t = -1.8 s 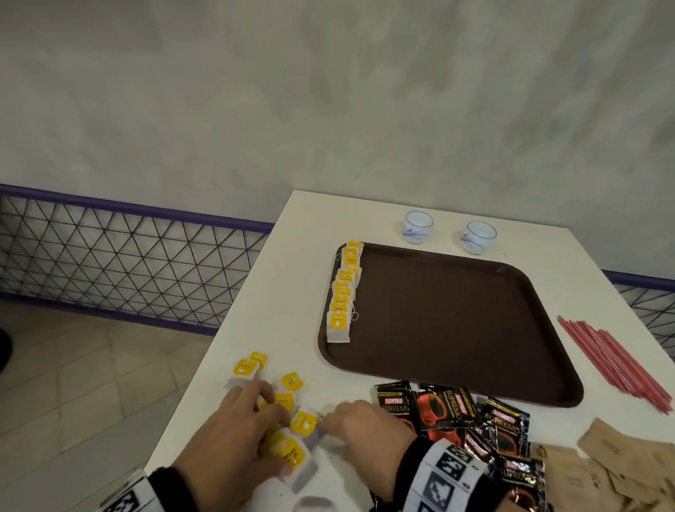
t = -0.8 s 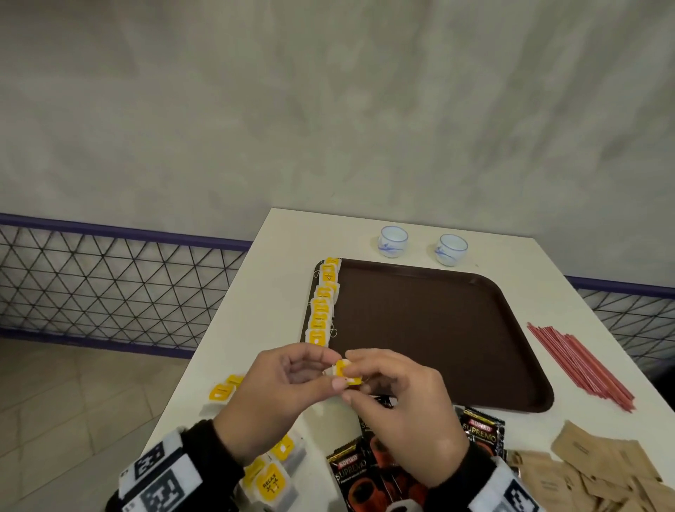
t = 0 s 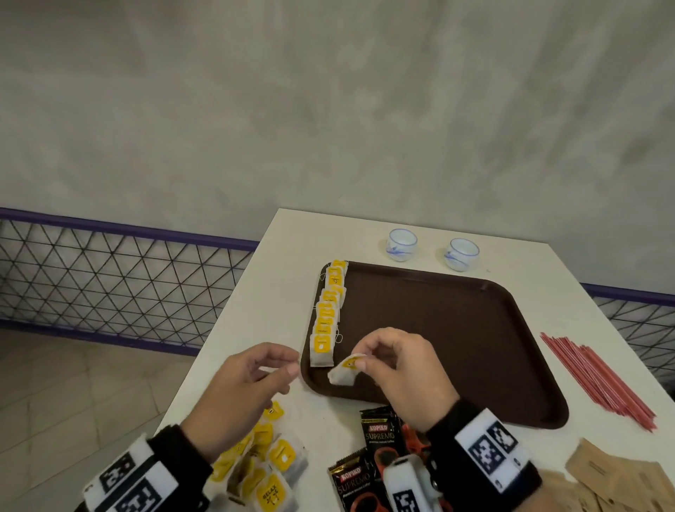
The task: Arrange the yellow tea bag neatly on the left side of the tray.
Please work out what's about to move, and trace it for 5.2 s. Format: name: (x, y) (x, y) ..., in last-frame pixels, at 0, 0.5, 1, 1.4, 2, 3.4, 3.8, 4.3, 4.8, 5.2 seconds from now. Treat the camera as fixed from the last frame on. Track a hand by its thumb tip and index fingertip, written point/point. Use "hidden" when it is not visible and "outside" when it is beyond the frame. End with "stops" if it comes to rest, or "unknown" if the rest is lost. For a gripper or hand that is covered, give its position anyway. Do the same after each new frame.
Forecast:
yellow-tagged tea bag: (346, 371) (326, 354) (319, 361) (315, 358) (323, 362) hidden hidden hidden hidden hidden
yellow-tagged tea bag: (286, 456) (286, 456) (286, 456) (285, 449) (304, 413) (319, 361) stops
yellow-tagged tea bag: hidden hidden hidden hidden hidden hidden hidden (267, 483) (298, 442) (324, 429)
left hand: (304, 366)/(302, 360) (245, 360)/(249, 355) (239, 367)/(242, 365) (292, 451)/(301, 412) (298, 407)/(320, 412) (318, 359)/(327, 327) (292, 321)/(294, 307) (251, 484)/(257, 453) (280, 473)/(283, 429) (312, 430)/(312, 416)
right hand: (353, 360)/(351, 362) (331, 347)/(319, 344) (325, 369)/(328, 357) (321, 368)/(331, 344) (325, 411)/(325, 384) (329, 372)/(328, 369) (335, 365)/(336, 349) (263, 499)/(283, 473) (286, 449)/(291, 449) (309, 435)/(324, 408)

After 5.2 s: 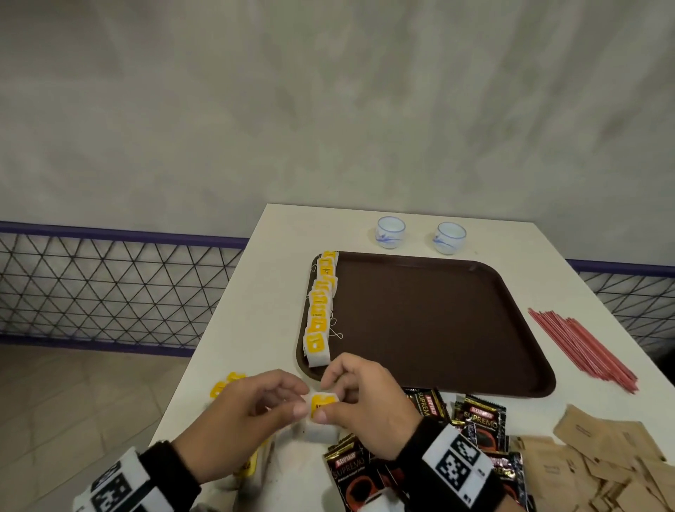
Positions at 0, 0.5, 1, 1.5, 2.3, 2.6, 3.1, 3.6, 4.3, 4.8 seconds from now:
yellow-tagged tea bag: (323, 409) (338, 368) (327, 353) stops
yellow-tagged tea bag: hidden hidden (309, 399) (309, 399) (326, 372) (349, 358) (403, 335) (396, 321) (374, 300) (365, 289)
yellow-tagged tea bag: hidden hidden (272, 394) (272, 394) (272, 394) (269, 401) (267, 368) (346, 323) (376, 320) (368, 309)
left hand: (310, 410)/(310, 398) (333, 362)/(330, 354) (263, 354)/(265, 346) (284, 390)/(287, 376) (234, 409)/(239, 396) (280, 384)/(284, 359) (281, 363)/(278, 360) (350, 308)/(349, 295) (385, 311)/(372, 292) (376, 290)/(363, 284)
right hand: (309, 416)/(322, 390) (334, 387)/(339, 358) (325, 365)/(331, 348) (318, 367)/(324, 340) (324, 363)/(316, 367) (347, 348)/(333, 340) (405, 321)/(407, 319) (400, 300)/(400, 290) (379, 280)/(380, 270) (369, 288)/(371, 278)

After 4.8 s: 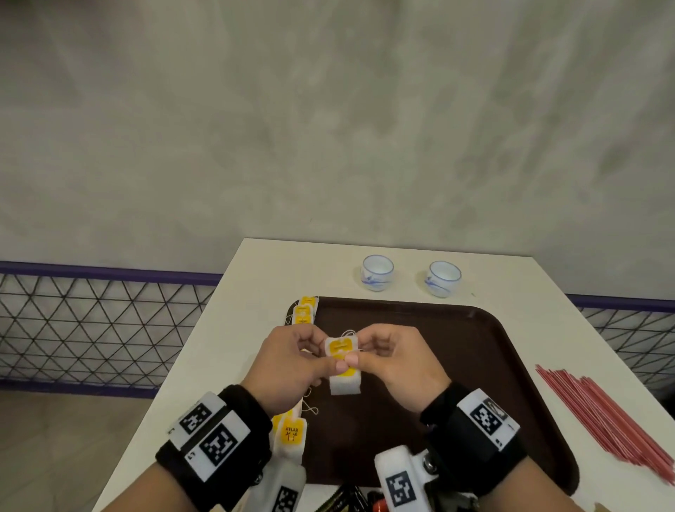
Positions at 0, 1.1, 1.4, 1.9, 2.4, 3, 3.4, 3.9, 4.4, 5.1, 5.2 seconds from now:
yellow-tagged tea bag: (342, 352) (328, 298) stops
yellow-tagged tea bag: (345, 376) (328, 306) stops
yellow-tagged tea bag: hidden hidden hidden hidden outside outside outside outside outside (311, 492) (327, 456)
left hand: (350, 364)/(335, 355) (256, 355)/(251, 343) outside/(210, 471) outside outside outside outside outside outside outside/(338, 477) (316, 492)/(319, 426)
right hand: (342, 361)/(344, 351) (337, 286)/(347, 280) (302, 416)/(305, 392) outside outside outside outside outside outside outside/(327, 476) (341, 479)/(342, 443)

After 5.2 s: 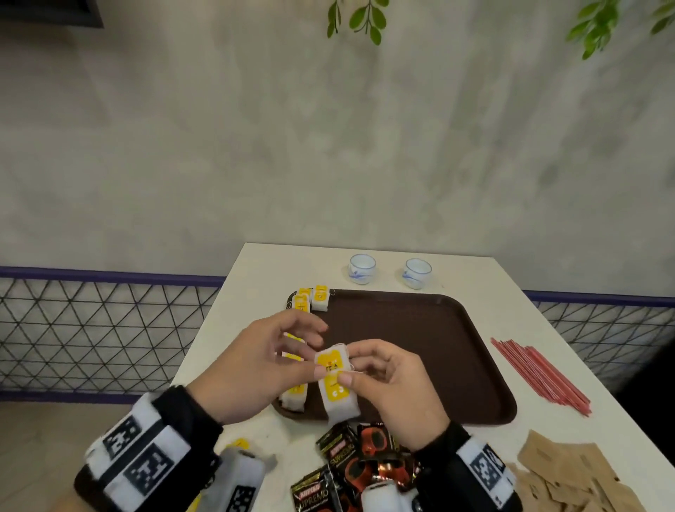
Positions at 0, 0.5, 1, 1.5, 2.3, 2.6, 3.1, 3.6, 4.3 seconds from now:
yellow-tagged tea bag: (332, 361) (329, 298) (320, 297) stops
yellow-tagged tea bag: (339, 397) (331, 314) (320, 311) stops
yellow-tagged tea bag: hidden hidden hidden hidden (243, 442) (246, 426) (268, 390) (262, 371) (309, 369)
yellow-tagged tea bag: hidden hidden hidden hidden (220, 465) (218, 470) (218, 419) (251, 403) (308, 402)
left hand: (327, 372)/(328, 333) (264, 394)/(256, 360) (257, 360)/(248, 352) (243, 372)/(229, 355) (229, 485)/(229, 461) (227, 468)/(220, 470) (234, 411)/(228, 396) (261, 363)/(278, 385) (313, 376)/(308, 360)
right hand: (342, 378)/(341, 356) (331, 307)/(335, 298) (320, 304)/(326, 297) (327, 296)/(335, 290) (243, 470)/(249, 430) (258, 428)/(251, 430) (284, 394)/(281, 386) (280, 401)/(267, 382) (316, 385)/(311, 371)

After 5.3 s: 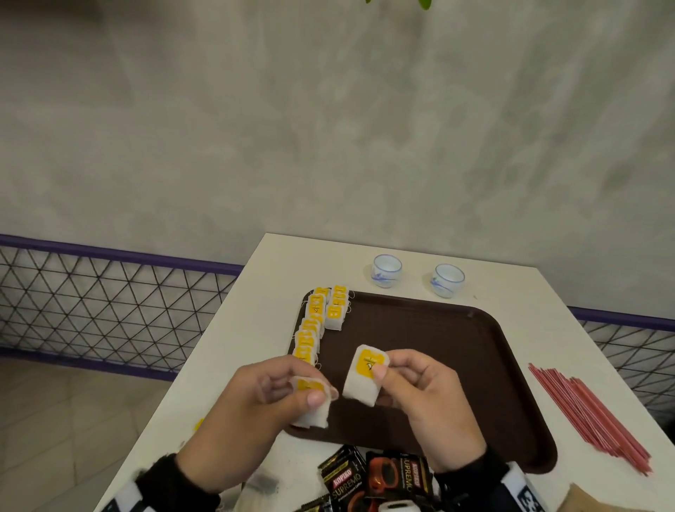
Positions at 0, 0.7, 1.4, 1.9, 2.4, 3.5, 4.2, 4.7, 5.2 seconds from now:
yellow-tagged tea bag: (366, 374) (337, 380) (336, 318) stops
yellow-tagged tea bag: (311, 402) (331, 414) (334, 335) (331, 331) stops
yellow-tagged tea bag: (260, 497) (260, 497) (260, 497) (260, 497) (260, 497) (286, 438) (325, 438) (387, 442) (420, 462)
yellow-tagged tea bag: hidden hidden hidden hidden hidden outside outside (314, 506) outside
left hand: (332, 396)/(332, 389) (357, 427)/(327, 369) (273, 386)/(255, 356) (269, 368)/(252, 355) (200, 494)/(202, 455) outside outside (300, 487)/(320, 509) outside/(399, 495)
right hand: (374, 367)/(370, 362) (348, 392)/(340, 379) (336, 327)/(341, 315) (336, 322)/(342, 310) (277, 509)/(264, 457) (269, 468)/(266, 437) (301, 475)/(303, 430) (379, 436)/(385, 423) (426, 441)/(422, 427)

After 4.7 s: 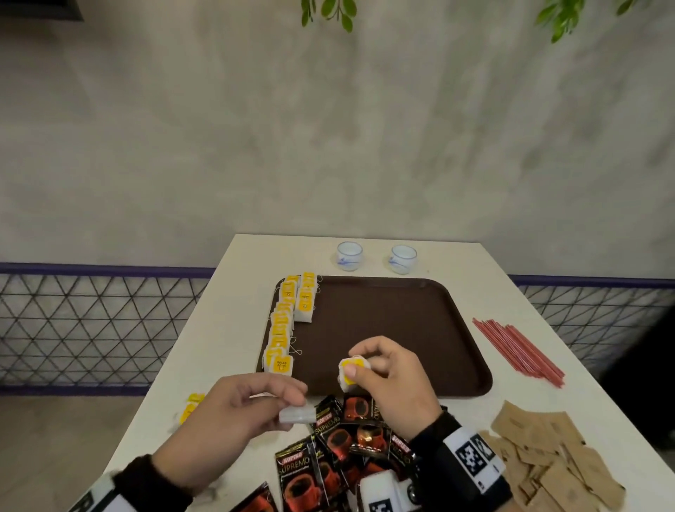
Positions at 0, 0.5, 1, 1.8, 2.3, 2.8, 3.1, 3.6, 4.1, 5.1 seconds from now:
yellow-tagged tea bag: (353, 373) (382, 383) (397, 381) (402, 355) (364, 356) (322, 332) (319, 304) (305, 308) stops
yellow-tagged tea bag: (297, 415) (354, 401) (370, 378) (393, 382) (363, 384) (320, 356) (317, 319) (303, 322) stops
yellow-tagged tea bag: (228, 435) (228, 435) (228, 435) (228, 435) (228, 435) (228, 435) (228, 435) (228, 435) (228, 435) (252, 432)
yellow-tagged tea bag: (204, 469) (204, 469) (204, 469) (204, 469) (204, 469) (204, 469) (204, 469) (204, 469) (204, 469) (222, 444)
left hand: (286, 405)/(302, 414) (369, 432)/(360, 393) (363, 367)/(376, 378) (398, 373)/(400, 358) (379, 377)/(347, 340) (332, 347)/(319, 338) (262, 325)/(258, 323) (191, 379)/(189, 372) (198, 443)/(203, 409) (228, 437)/(226, 427)
right hand: (346, 365)/(349, 355) (382, 365)/(379, 356) (398, 379)/(393, 357) (403, 360)/(387, 360) (362, 365)/(355, 356) (326, 341)/(322, 338) (322, 310)/(322, 308) (314, 312)/(313, 307) (294, 324)/(293, 314) (248, 434)/(245, 422)

